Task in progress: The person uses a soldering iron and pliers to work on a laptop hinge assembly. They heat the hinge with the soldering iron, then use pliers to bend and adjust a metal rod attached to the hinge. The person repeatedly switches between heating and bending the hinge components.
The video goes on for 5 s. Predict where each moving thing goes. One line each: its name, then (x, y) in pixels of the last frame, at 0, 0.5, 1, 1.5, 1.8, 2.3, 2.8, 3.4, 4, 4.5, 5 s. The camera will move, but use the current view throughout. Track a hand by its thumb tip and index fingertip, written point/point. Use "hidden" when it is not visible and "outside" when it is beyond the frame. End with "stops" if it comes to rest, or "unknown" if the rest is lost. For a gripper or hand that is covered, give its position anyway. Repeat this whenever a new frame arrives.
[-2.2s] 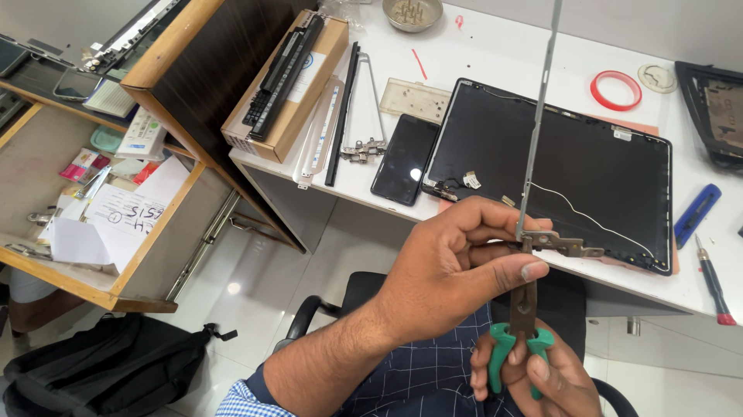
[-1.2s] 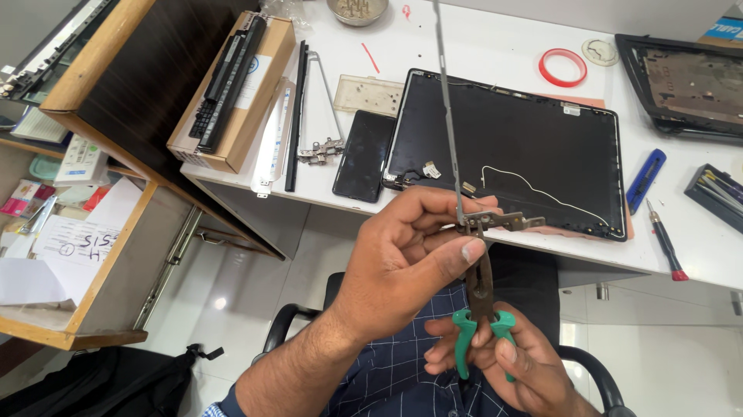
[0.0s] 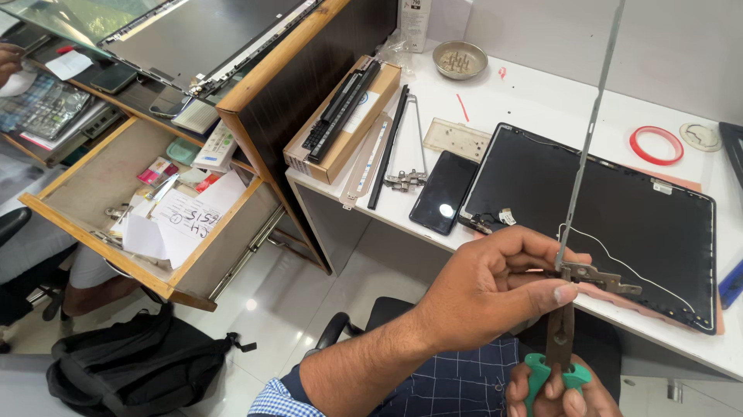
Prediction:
metal laptop hinge with long rod: (574, 203) (574, 205) (565, 199) (534, 186) (534, 191) (538, 195) (545, 197) (546, 200) stops
green-handled needle-nose pliers: (558, 353) (561, 355) (564, 356) (581, 355) (585, 355) (587, 352) (587, 353) (585, 353) (558, 355) (538, 362) (541, 367)
left hand: (558, 289)/(565, 265) (562, 290)/(568, 267) (556, 284)/(562, 263) (535, 246)/(540, 240) (539, 252)/(547, 246) (548, 263)/(560, 253) (549, 265)/(564, 257) (548, 272)/(560, 254) (544, 283)/(562, 251) (555, 301)/(568, 252) (557, 295)/(563, 257)
right hand: (573, 381)/(549, 383) (576, 381)/(556, 388) (578, 383)/(558, 389) (596, 388)/(570, 387) (599, 389)/(576, 388) (600, 390)/(578, 389) (600, 390)/(577, 389) (600, 391)/(574, 384) (551, 408)/(544, 384) outside/(511, 351) outside/(520, 376)

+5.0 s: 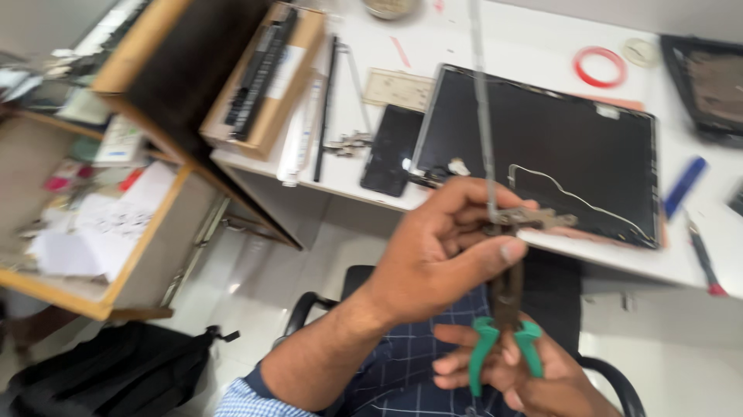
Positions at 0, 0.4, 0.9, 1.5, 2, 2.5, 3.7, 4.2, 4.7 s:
metal laptop hinge with long rod: (488, 153) (499, 156) (495, 159) (495, 161) (495, 161) (501, 156) (507, 154) (504, 150) (479, 154)
green-handled needle-nose pliers: (506, 313) (513, 310) (508, 316) (509, 317) (510, 316) (516, 311) (520, 305) (533, 300) (500, 308)
left hand: (509, 248)/(512, 206) (513, 251)/(514, 209) (514, 265)/(517, 209) (515, 264)/(518, 207) (515, 260)/(517, 208) (517, 263)/(518, 208) (515, 256)/(523, 202) (505, 250)/(518, 198) (477, 207)/(508, 205)
right hand: (507, 386)/(487, 324) (515, 379)/(489, 326) (516, 381)/(476, 308) (518, 382)/(476, 317) (518, 379)/(475, 316) (526, 379)/(502, 348) (527, 370)/(517, 340) (536, 365)/(526, 336) (515, 374)/(491, 335)

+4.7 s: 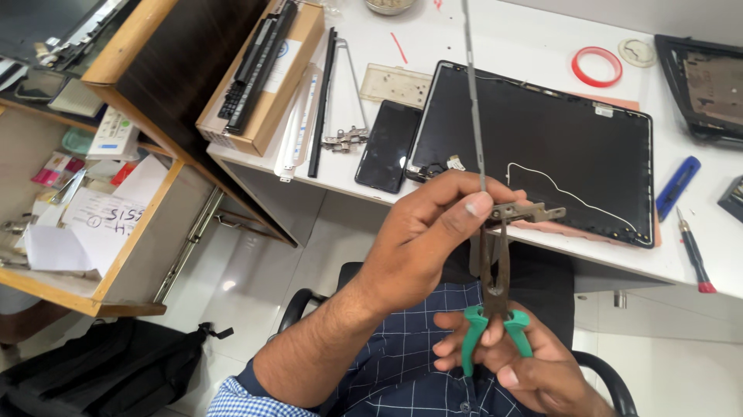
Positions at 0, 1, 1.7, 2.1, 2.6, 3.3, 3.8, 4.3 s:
metal laptop hinge with long rod: (478, 151) (486, 152) (491, 157) (498, 164) (505, 171) (508, 172) (502, 126) (497, 130)
green-handled needle-nose pliers: (496, 305) (501, 308) (506, 308) (508, 313) (509, 316) (511, 316) (541, 276) (524, 281)
left hand: (476, 204)/(506, 202) (478, 208)/(507, 206) (497, 248)/(511, 199) (501, 254)/(514, 212) (503, 257)/(518, 215) (508, 258)/(522, 221) (504, 207)/(503, 207) (503, 215)/(496, 204)
right hand: (510, 371)/(486, 332) (518, 366)/(502, 338) (520, 365)/(487, 321) (533, 363)/(515, 375) (534, 360)/(513, 373) (535, 362)/(518, 371) (550, 309)/(524, 326) (520, 325)/(511, 328)

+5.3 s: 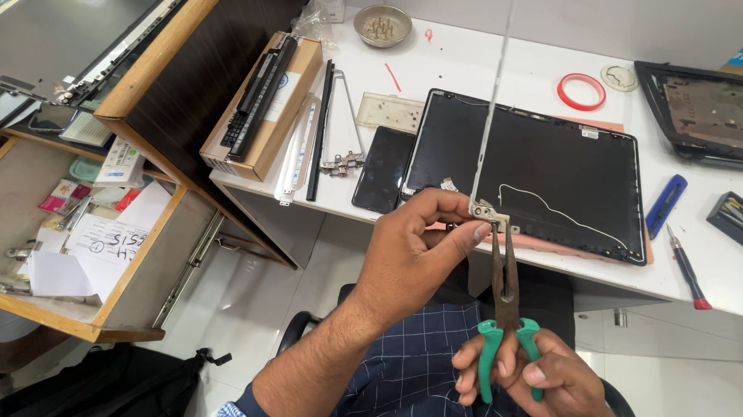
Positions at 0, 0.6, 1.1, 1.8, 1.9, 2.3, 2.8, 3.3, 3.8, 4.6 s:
metal laptop hinge with long rod: (481, 160) (510, 181) (519, 195) (525, 203) (524, 204) (528, 209) (529, 209) (528, 195) (517, 173) (476, 209)
green-handled needle-nose pliers: (507, 315) (501, 330) (505, 341) (505, 346) (505, 348) (509, 351) (512, 354) (514, 340) (509, 298) (496, 265)
left hand: (479, 229)/(478, 212) (482, 256)/(490, 235) (491, 274)/(497, 256) (491, 281)/(497, 261) (492, 282)/(499, 260) (493, 284)/(497, 270) (490, 282)/(499, 272) (496, 270)/(506, 246) (494, 237)/(494, 199) (487, 233)/(486, 216)
right hand: (532, 371)/(506, 371) (530, 384)/(506, 392) (534, 389)/(509, 401) (533, 390)/(510, 402) (535, 390)/(512, 404) (537, 394)/(516, 408) (540, 398)/(521, 412) (542, 387)/(527, 401) (537, 350)/(522, 360) (519, 292)/(512, 298)

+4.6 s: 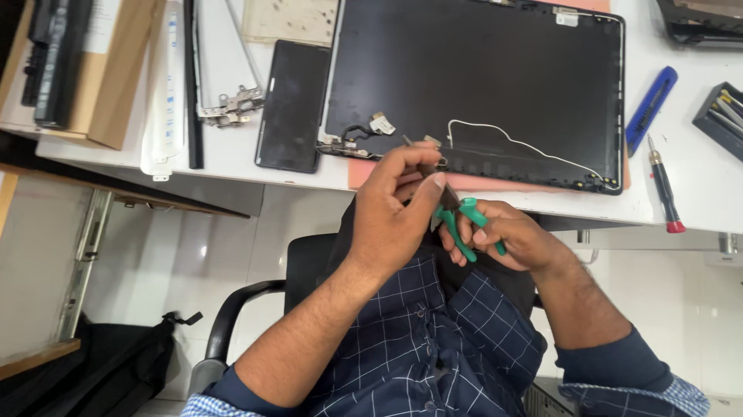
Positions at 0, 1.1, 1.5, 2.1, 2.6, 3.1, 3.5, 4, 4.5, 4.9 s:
metal laptop hinge with long rod: (420, 148) (461, 241) (477, 242) (510, 265) (471, 133) (490, 110) (466, 99) (468, 93) (471, 95) (472, 100)
green-handled needle-nose pliers: (453, 206) (530, 269) (546, 279) (615, 328) (529, 279) (526, 266) (516, 253) (507, 249) (501, 239) (503, 238)
left hand: (437, 179)/(434, 156) (441, 244)/(443, 237) (436, 258)/(447, 252) (474, 339)/(489, 328) (507, 218)/(544, 167) (519, 157)/(548, 151) (520, 167)/(534, 126) (518, 166)/(523, 125) (528, 183)/(528, 125) (527, 183)/(525, 125)
right hand: (479, 236)/(472, 241) (549, 293)/(537, 290) (563, 305)/(548, 294) (629, 351)/(594, 348) (557, 319)/(524, 315) (553, 301)/(519, 301) (537, 283)/(506, 285) (518, 278)/(490, 283) (513, 282)/(467, 276) (518, 285)/(496, 286)

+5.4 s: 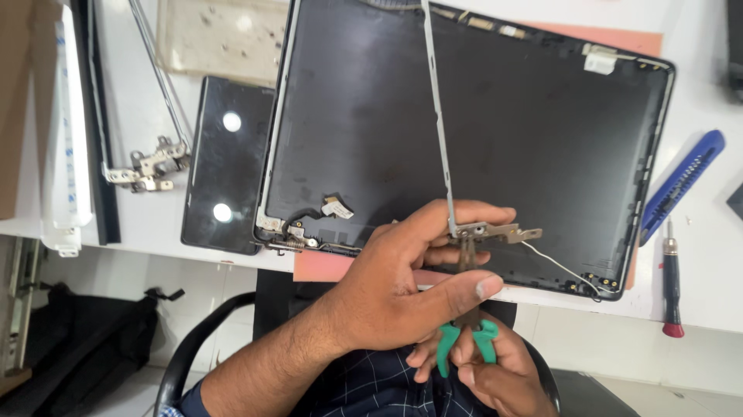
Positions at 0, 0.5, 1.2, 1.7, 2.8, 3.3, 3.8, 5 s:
metal laptop hinge with long rod: (446, 167) (440, 152) (453, 152) (453, 164) (424, 165) (427, 185) (431, 190) (461, 192)
green-handled needle-nose pliers: (468, 317) (451, 301) (458, 300) (462, 303) (476, 309) (468, 319) stops
left hand: (491, 280)/(502, 214) (482, 288)/(497, 221) (486, 276)/(503, 224) (487, 285)/(509, 227) (439, 228)/(445, 240) (451, 251)/(449, 259) (456, 260)/(454, 265) (447, 251)/(437, 271)
right hand: (468, 374)/(454, 349) (466, 367)/(427, 316) (476, 363)/(454, 336) (476, 364)/(446, 333) (492, 367)/(462, 338) (485, 378)/(447, 341) (487, 380)/(444, 343) (495, 371)/(469, 353)

